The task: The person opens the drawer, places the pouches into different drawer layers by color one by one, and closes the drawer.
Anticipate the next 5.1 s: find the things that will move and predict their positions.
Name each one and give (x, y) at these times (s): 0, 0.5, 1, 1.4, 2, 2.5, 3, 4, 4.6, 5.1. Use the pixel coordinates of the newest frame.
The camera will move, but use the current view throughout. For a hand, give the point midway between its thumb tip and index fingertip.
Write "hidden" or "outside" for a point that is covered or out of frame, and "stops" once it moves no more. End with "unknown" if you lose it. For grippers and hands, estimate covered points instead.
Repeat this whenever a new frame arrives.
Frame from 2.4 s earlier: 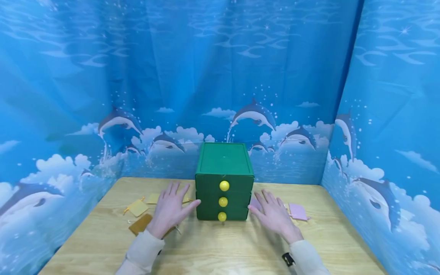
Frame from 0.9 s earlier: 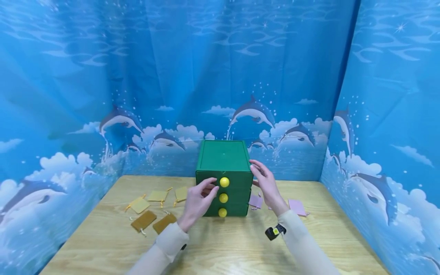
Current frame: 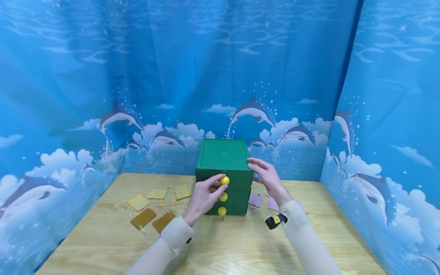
green drawer with yellow knob: (224, 178) (224, 178) (224, 182) (225, 186) (224, 190) stops
left hand: (227, 182) (228, 183) (227, 188) (227, 193) (227, 199) (227, 200) (227, 201) (188, 180) (181, 181) (177, 188)

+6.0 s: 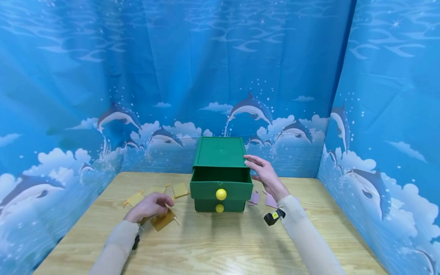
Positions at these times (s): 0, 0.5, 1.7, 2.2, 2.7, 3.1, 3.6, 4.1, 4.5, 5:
brown drawstring pouch: (163, 219) (163, 220) (165, 220) (170, 215) (171, 205) (171, 195) (171, 185) (173, 178) (174, 171) (179, 163)
left hand: (169, 209) (169, 214) (169, 215) (174, 207) (173, 196) (173, 187) (172, 177) (172, 171) (174, 164) (178, 154)

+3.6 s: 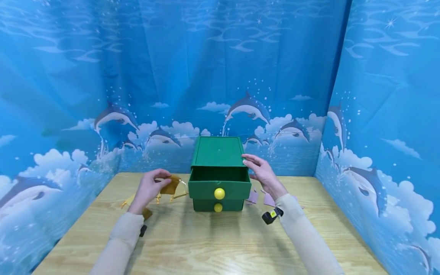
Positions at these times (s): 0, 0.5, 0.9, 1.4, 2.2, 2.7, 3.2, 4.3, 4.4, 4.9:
brown drawstring pouch: (170, 185) (171, 178) (172, 171) (177, 162) (204, 166) (213, 170) (220, 170) (231, 177) (229, 179) (225, 180)
left hand: (170, 177) (171, 171) (172, 163) (176, 154) (204, 159) (214, 163) (221, 164) (231, 173) stops

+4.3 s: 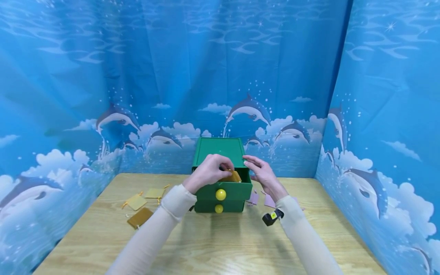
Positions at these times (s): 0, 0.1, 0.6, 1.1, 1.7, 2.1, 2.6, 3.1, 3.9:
left hand: (233, 173) (234, 174) (232, 172) (225, 170) (214, 165) (199, 165) (184, 174) (171, 183) (157, 199)

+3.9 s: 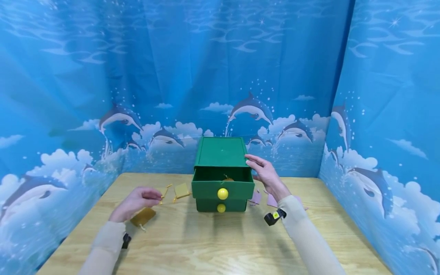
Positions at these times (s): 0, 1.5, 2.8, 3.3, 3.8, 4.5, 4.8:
brown drawstring pouch: (143, 216) (146, 216) (146, 219) (151, 217) (159, 211) (163, 196) (167, 190)
left hand: (160, 199) (137, 219) (141, 223) (146, 219) (156, 211) (159, 196) (163, 189)

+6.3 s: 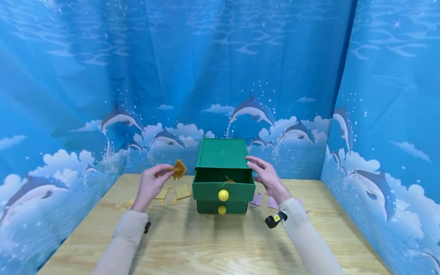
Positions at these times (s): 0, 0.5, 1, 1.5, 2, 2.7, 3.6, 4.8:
brown drawstring pouch: (179, 170) (184, 164) (190, 160) (198, 154) (214, 166) (218, 175) (217, 181) (217, 181)
left hand: (173, 171) (179, 165) (183, 161) (190, 156) (205, 168) (211, 175) (210, 173) (214, 176)

